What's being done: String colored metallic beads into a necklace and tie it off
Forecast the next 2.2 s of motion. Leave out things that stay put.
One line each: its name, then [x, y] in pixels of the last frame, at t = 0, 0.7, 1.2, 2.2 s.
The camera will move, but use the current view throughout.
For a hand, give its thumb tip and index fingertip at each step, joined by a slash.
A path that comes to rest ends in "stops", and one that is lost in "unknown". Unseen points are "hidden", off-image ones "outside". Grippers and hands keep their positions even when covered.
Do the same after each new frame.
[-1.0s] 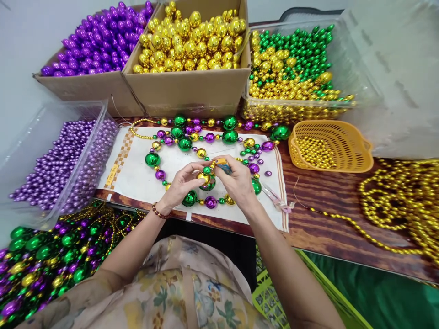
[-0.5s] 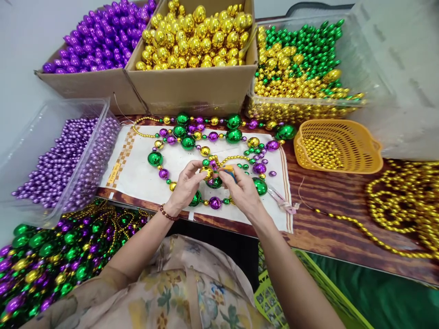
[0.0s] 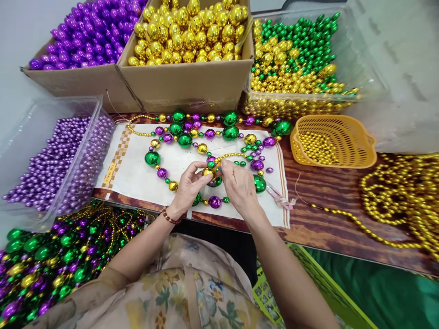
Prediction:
blue lighter: [221, 171] [221, 171] [243, 167] [282, 160]
left hand: [213, 175]/[209, 168] [215, 175]/[209, 167] [216, 175]/[214, 167] [206, 162]/[204, 152]
right hand: [222, 160]/[216, 174] [223, 159]/[220, 172] [224, 159]/[223, 173] [287, 164]/[282, 162]

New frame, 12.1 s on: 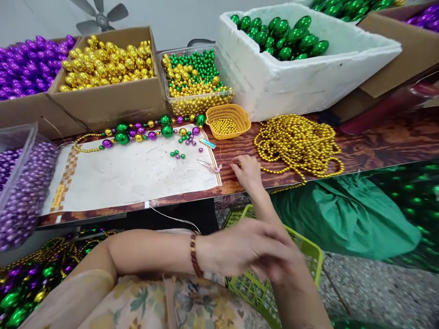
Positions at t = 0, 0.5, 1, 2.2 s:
long strand of small gold beads: [297, 146] [283, 147] [266, 147] [288, 147]
thin white string: [177, 219] [172, 184] [177, 179] [148, 126]
left hand: [309, 263]/[292, 259] [174, 179]/[173, 183] [172, 172]/[171, 175] [154, 130]/[146, 132]
right hand: [233, 164]/[233, 164] [227, 167]/[226, 169] [182, 183]/[182, 187] [281, 186]/[293, 187]

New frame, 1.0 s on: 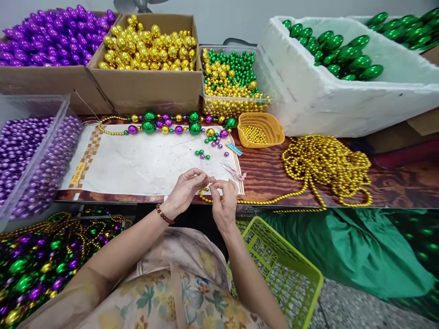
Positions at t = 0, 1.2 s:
thin white string: [209, 182] [213, 125]
left hand: [209, 174]/[204, 177] [218, 131]/[208, 131]
right hand: [213, 187]/[211, 190] [304, 207]/[315, 210]

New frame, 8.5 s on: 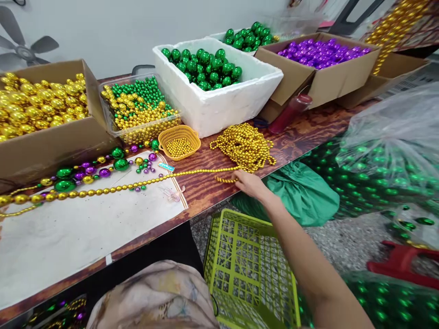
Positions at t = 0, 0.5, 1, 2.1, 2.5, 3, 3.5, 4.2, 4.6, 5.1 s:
long strand of small gold beads: [241, 151] [243, 154] [196, 165] [160, 189] [174, 182] [176, 182] [179, 181] [177, 181] [171, 184] [170, 187]
thin white string: hidden hidden [50, 215] [80, 213] [96, 224] [105, 221] [106, 214] [101, 215] [97, 213] [102, 209]
right hand: [236, 181]/[232, 179] [287, 184]/[283, 184] unknown

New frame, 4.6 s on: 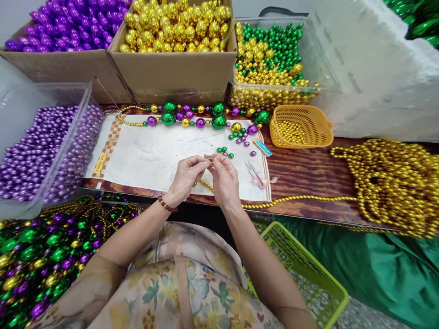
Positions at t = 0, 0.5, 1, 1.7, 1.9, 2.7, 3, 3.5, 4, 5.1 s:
long strand of small gold beads: [390, 183] [402, 188] [438, 196] outside outside [437, 184] [410, 185] [389, 174] [388, 174] [165, 192]
thin white string: [209, 160] [221, 159] [219, 78] [295, 125] [290, 126] [207, 113] [207, 140] hidden hidden hidden
left hand: [212, 162]/[208, 167] [217, 162]/[211, 168] [200, 91]/[198, 107] [288, 119]/[272, 126] [300, 125]/[287, 132] [195, 79]/[192, 86] [200, 128]/[199, 129] [223, 162]/[214, 168] [220, 171]/[202, 174] [101, 180]/[99, 187]
right hand: [216, 157]/[215, 161] [232, 154]/[230, 157] [223, 186]/[220, 182] [310, 183]/[310, 184] [278, 154]/[269, 151] [272, 153]/[267, 164] [213, 166]/[214, 172] [212, 170]/[212, 176] [229, 188]/[230, 188] [190, 198]/[189, 196]

